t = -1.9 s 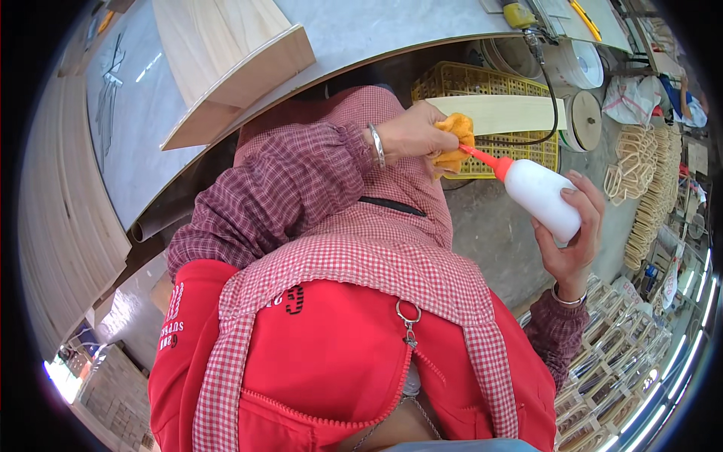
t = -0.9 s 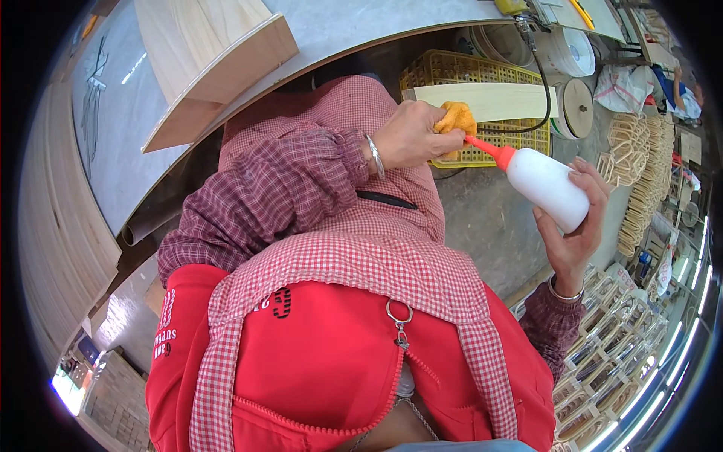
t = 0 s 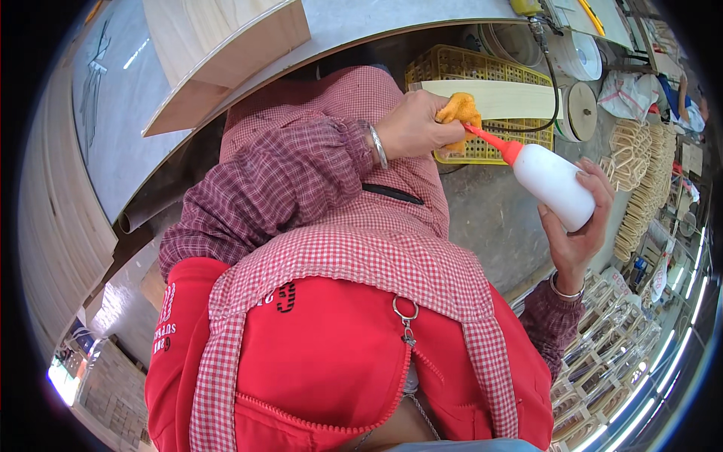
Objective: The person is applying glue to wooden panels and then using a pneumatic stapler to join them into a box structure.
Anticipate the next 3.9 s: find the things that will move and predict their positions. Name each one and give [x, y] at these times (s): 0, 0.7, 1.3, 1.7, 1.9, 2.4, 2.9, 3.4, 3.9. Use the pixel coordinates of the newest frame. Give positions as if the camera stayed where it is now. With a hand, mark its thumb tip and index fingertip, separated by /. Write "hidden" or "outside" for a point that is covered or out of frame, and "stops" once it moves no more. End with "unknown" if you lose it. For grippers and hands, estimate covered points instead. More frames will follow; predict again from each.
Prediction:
white glue bottle with red nozzle: [549, 182] [531, 173] [529, 175] [549, 188] [549, 187] [529, 196] [520, 202] [512, 206] [504, 205]
orange cloth: [459, 116] [458, 129] [439, 145] [465, 104] [465, 99] [459, 97] [450, 112] [446, 118] [436, 124]
left hand: [458, 132]/[455, 130] [443, 155]/[453, 140] [448, 134]/[445, 143] [465, 81]/[469, 101] [466, 72]/[476, 93] [473, 118]/[465, 111] [461, 125]/[456, 121] [451, 138]/[454, 130] [433, 137]/[441, 132]
right hand: [544, 206]/[577, 175] [530, 202]/[558, 157] [525, 200]/[559, 164] [533, 212]/[579, 203] [535, 208]/[580, 206] [527, 214]/[544, 230] [520, 224]/[526, 240] [510, 228]/[515, 245] [507, 230]/[509, 245]

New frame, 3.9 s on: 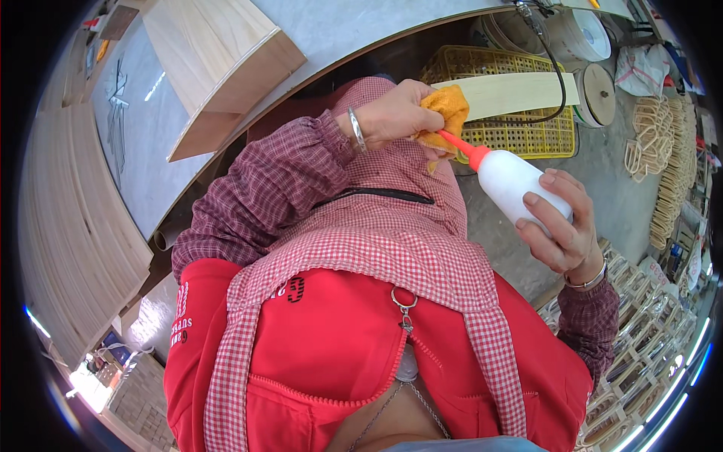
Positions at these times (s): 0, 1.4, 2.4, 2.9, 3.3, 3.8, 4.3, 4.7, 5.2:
white glue bottle with red nozzle: [516, 186] [551, 166] outside outside outside outside outside outside outside
orange cloth: [445, 116] [437, 92] [163, 239] [157, 173] [140, 156] [151, 141] [147, 147] [150, 169] [89, 257]
left hand: [443, 130]/[452, 124] [441, 116]/[436, 106] [165, 236]/[173, 231] [158, 179]/[152, 170] [140, 151]/[136, 144] [172, 139]/[156, 133] [170, 141]/[154, 131] [157, 154]/[151, 152] [95, 213]/[71, 221]
right hand: [524, 212]/[524, 225] [556, 190]/[569, 150] outside outside outside outside outside outside outside

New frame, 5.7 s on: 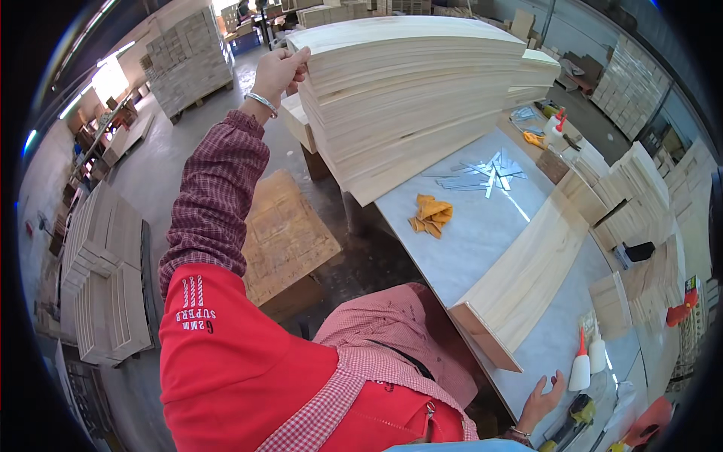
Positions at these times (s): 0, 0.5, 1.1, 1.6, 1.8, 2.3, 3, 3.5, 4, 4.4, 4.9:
long wooden panel with dark stain: [404, 29] [401, 33] [475, 108] [531, 155] [546, 176] [549, 202] [559, 238] [568, 244] [535, 175] [550, 230] [545, 245]
left hand: [306, 48]/[304, 62] [342, 42]/[352, 47] [440, 195]/[439, 170] [465, 230]/[481, 200] [461, 231]/[487, 213] [473, 257]/[498, 248] [443, 270]/[483, 243] [484, 257]/[509, 221] [506, 190]/[514, 170] [504, 243]/[515, 228] [500, 259]/[514, 245]
right hand: [544, 381]/[558, 371] [555, 385]/[568, 375] [559, 361]/[570, 347] [586, 238]/[569, 215] [540, 229]/[550, 202] [543, 275]/[558, 243] [553, 310]/[566, 283] [578, 301]/[588, 273] [572, 269]/[589, 247] [554, 319]/[564, 303] [546, 331]/[557, 316]

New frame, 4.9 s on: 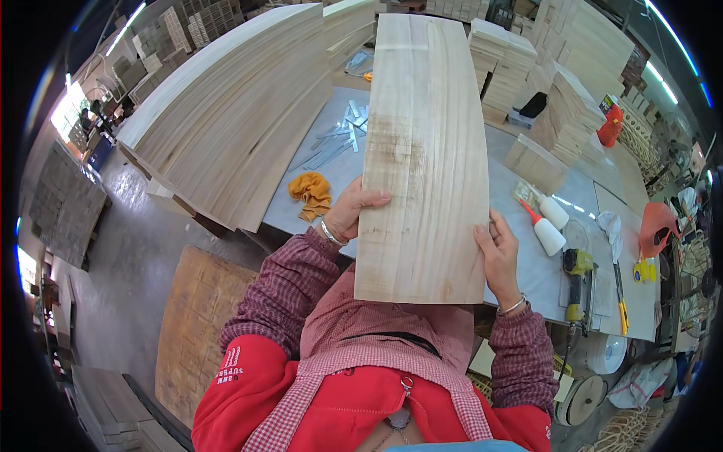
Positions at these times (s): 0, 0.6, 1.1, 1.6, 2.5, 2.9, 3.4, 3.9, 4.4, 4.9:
long wooden panel with dark stain: [425, 156] [428, 179] [450, 165] [449, 164] [445, 182] [445, 198] [445, 202] [444, 202] [445, 213] [441, 214]
left hand: [386, 196]/[394, 175] [372, 255]/[363, 208] [400, 261]/[398, 212] [399, 250]/[399, 210] [400, 253]/[401, 213] [401, 250]/[401, 209] [397, 253]/[398, 215] [399, 255]/[402, 219] [400, 255]/[400, 219] [396, 253]/[396, 223]
right hand: [477, 225]/[479, 206] [471, 209]/[470, 196] [488, 198]/[485, 187] [485, 197]/[482, 187] [484, 198]/[481, 190] [477, 195]/[475, 186] [481, 201]/[483, 192] [477, 200]/[472, 197] [478, 268]/[485, 249] [482, 269]/[485, 253]

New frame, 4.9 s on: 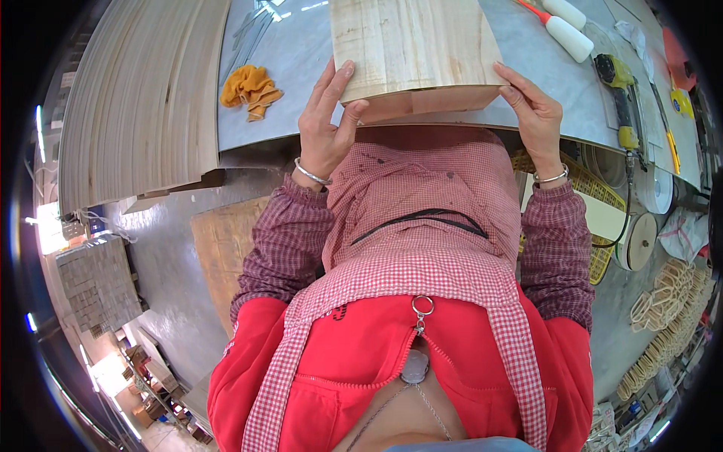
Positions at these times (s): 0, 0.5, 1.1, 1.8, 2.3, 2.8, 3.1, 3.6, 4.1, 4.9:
long wooden panel with dark stain: [411, 29] [404, 10] outside [412, 18] [417, 27] [420, 32] [421, 34] [420, 39] stops
left hand: [371, 103]/[353, 65] [336, 67]/[336, 48] [358, 68]/[348, 44] [358, 93]/[344, 64] [352, 99]/[340, 76] [348, 97]/[340, 75] [344, 95]/[338, 73] [340, 95]/[334, 75] [345, 98]/[337, 79] [350, 97]/[345, 75]
right hand: [502, 89]/[497, 66] [504, 90]/[500, 71] [507, 94]/[503, 73] [510, 87]/[509, 69] [507, 86]/[507, 76] [506, 87]/[508, 77] [507, 87]/[509, 80] [501, 88]/[506, 73] [499, 83]/[495, 62] [500, 81]/[494, 64]

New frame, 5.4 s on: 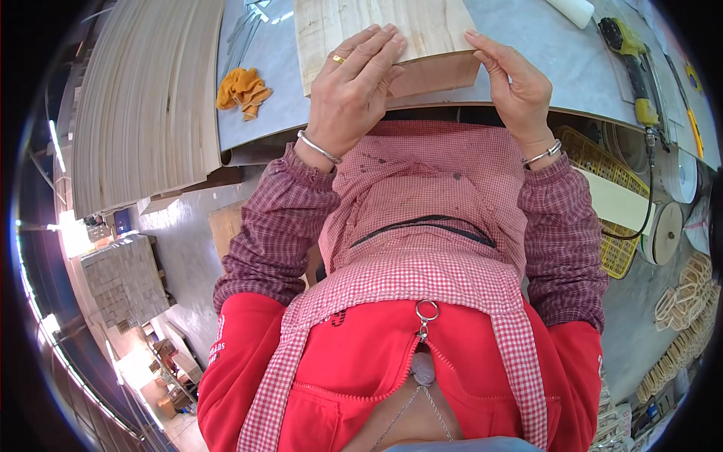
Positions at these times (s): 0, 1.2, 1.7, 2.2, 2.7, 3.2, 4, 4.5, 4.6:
long wooden panel with dark stain: [384, 18] outside outside outside outside outside [371, 3] [382, 19] [381, 19]
yellow pneumatic stapler: [631, 66] [631, 66] [631, 66] [629, 67] [628, 70] [648, 75] [586, 82] [586, 69] [587, 66]
left hand: [395, 69]/[407, 44] [390, 81]/[402, 48] [394, 85]/[403, 49] [396, 88]/[408, 53] [396, 86]/[406, 55] [392, 83]/[406, 46] unknown
right hand: [481, 57]/[468, 38] [485, 91]/[483, 70] [607, 92]/[617, 71] [629, 94]/[644, 73] [626, 89]/[642, 71] [644, 104]/[648, 94] [587, 121]/[589, 124] [584, 107]/[590, 121] [582, 104]/[589, 120]

